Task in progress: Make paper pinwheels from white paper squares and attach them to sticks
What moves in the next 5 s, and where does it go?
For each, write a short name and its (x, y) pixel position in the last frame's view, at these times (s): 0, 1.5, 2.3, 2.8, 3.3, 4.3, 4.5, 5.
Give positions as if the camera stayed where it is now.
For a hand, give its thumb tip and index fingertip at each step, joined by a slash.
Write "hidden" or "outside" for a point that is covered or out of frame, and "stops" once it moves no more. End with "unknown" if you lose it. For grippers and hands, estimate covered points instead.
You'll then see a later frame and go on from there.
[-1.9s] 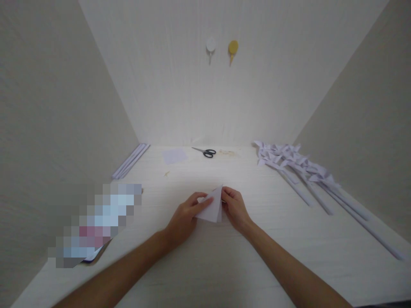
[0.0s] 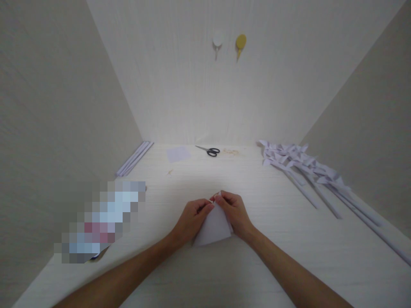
white paper square: (215, 227) (214, 230) (215, 237) (214, 232) (229, 201) (218, 199) (217, 200) (217, 204)
left hand: (214, 204)/(215, 212) (215, 206)/(214, 214) (217, 208)/(214, 218) (215, 204)/(214, 214) (211, 204)/(212, 209) (200, 192)/(199, 198) stops
right hand: (215, 197)/(213, 204) (217, 196)/(214, 199) (217, 197)/(219, 206) (216, 197)/(222, 206) (244, 179)/(244, 189) (236, 181)/(231, 187) (234, 181)/(231, 188) (231, 183)/(230, 190)

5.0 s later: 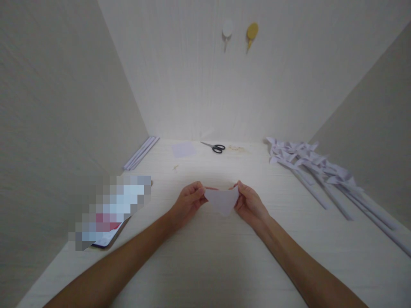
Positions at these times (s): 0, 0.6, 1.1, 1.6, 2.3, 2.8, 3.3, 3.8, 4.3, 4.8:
white paper square: (223, 200) (223, 206) (220, 217) (220, 217) (229, 210) (244, 197) (227, 208) (217, 224) (220, 218) (231, 195)
left hand: (207, 188)/(202, 194) (209, 187)/(212, 198) (220, 199)/(214, 209) (220, 201)/(216, 210) (216, 204)/(209, 213) (203, 195)/(198, 204) (215, 196)/(211, 208) (221, 198)/(219, 209) (219, 200)/(213, 209) (207, 193)/(206, 201)
right hand: (237, 180)/(236, 187) (236, 184)/(234, 195) (228, 189)/(225, 197) (229, 189)/(232, 202) (236, 185)/(239, 197) (257, 177)/(261, 189) (237, 183)/(238, 195) (223, 194)/(226, 204) (228, 189)/(227, 199) (245, 179)/(245, 189)

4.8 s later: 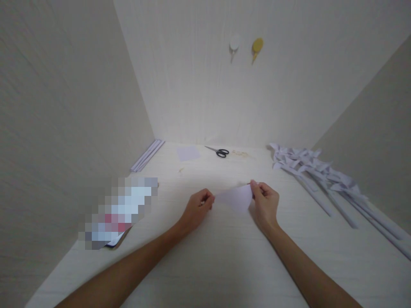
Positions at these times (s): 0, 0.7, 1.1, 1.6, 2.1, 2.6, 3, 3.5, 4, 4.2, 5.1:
white paper square: (236, 198) (207, 200) (211, 208) (196, 192) (206, 204) (205, 200) (206, 200) (204, 194) (211, 197) (218, 193) (212, 192)
left hand: (213, 196)/(211, 204) (206, 185)/(206, 187) (212, 189)/(212, 195) (192, 177)/(194, 182) (207, 184)/(208, 190) (200, 179)/(207, 181) (201, 181)/(207, 184) (193, 177)/(209, 183) (198, 180)/(210, 184) (209, 186)/(215, 189) (210, 187)/(209, 192)
right hand: (250, 183)/(250, 193) (224, 198)/(222, 202) (221, 204)/(222, 212) (226, 201)/(227, 207) (220, 203)/(221, 207) (219, 210)/(219, 198) (218, 210)/(219, 199) (222, 201)/(218, 201) (223, 198)/(221, 205) (230, 193)/(232, 204) (233, 200)/(229, 206)

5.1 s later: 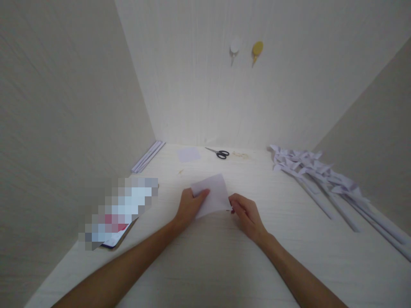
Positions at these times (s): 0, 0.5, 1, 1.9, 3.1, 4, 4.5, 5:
white paper square: (211, 194) (214, 201) (213, 211) (215, 215) (217, 219) (222, 236) (224, 233) (224, 230)
left hand: (209, 189)/(209, 194) (213, 196)/(212, 198) (216, 199)/(212, 209) (219, 203)/(214, 215) (222, 213)/(221, 219) (221, 228)/(215, 232) (223, 226)/(222, 220) (223, 221)/(219, 219)
right hand: (232, 202)/(229, 208) (229, 211)/(226, 211) (222, 222)/(215, 222) (221, 207)/(223, 212) (222, 205)/(227, 207) (223, 220)/(221, 214) (220, 215)/(227, 215) (222, 211)/(228, 212)

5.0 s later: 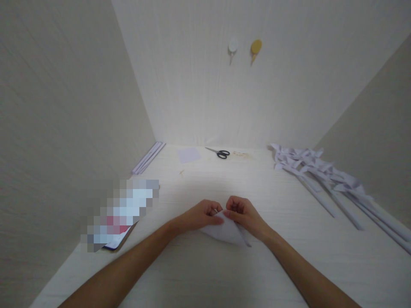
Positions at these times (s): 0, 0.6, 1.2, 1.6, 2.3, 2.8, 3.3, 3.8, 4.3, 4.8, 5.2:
white paper square: (226, 230) (228, 203) (222, 209) (221, 209) (228, 243) (226, 255) (224, 258) (224, 241) (233, 212) (210, 199) (207, 200)
left hand: (225, 222)/(220, 219) (211, 192)/(207, 192) (207, 187)/(212, 191) (208, 188)/(212, 192) (227, 210)/(226, 220) (231, 218)/(226, 227) (232, 224)/(220, 231) (229, 213)/(224, 225) (224, 209)/(223, 215) (198, 182)/(203, 184) (196, 180)/(201, 181)
right hand: (223, 211)/(230, 212) (235, 194)/(240, 198) (231, 205)/(231, 210) (229, 209)/(232, 212) (225, 204)/(228, 215) (223, 211)/(230, 219) (222, 216)/(232, 224) (224, 208)/(228, 212) (241, 189)/(244, 196) (229, 200)/(232, 204) (227, 205)/(231, 209)

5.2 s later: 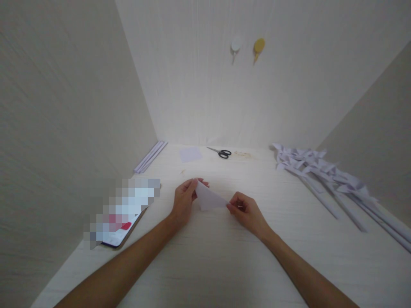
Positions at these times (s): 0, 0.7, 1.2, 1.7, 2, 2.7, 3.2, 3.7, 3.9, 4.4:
white paper square: (208, 199) (208, 200) (207, 200) (207, 199) (207, 199) (206, 202) (206, 207) (209, 205) (210, 206) (219, 218)
left hand: (197, 180)/(202, 181) (197, 179)/(202, 180) (196, 179)/(202, 181) (198, 179)/(202, 178) (198, 178)/(203, 179) (197, 179)/(200, 180) (200, 182)/(201, 185) (203, 183)/(206, 184) (207, 187)/(210, 190) (218, 197)/(221, 202)
right hand: (228, 204)/(232, 209) (227, 207)/(231, 210) (227, 208)/(231, 212) (227, 208)/(231, 211) (226, 208)/(231, 212) (225, 211)/(231, 215) (226, 212)/(233, 214) (227, 210)/(234, 212) (226, 211)/(233, 213) (223, 210)/(231, 218)

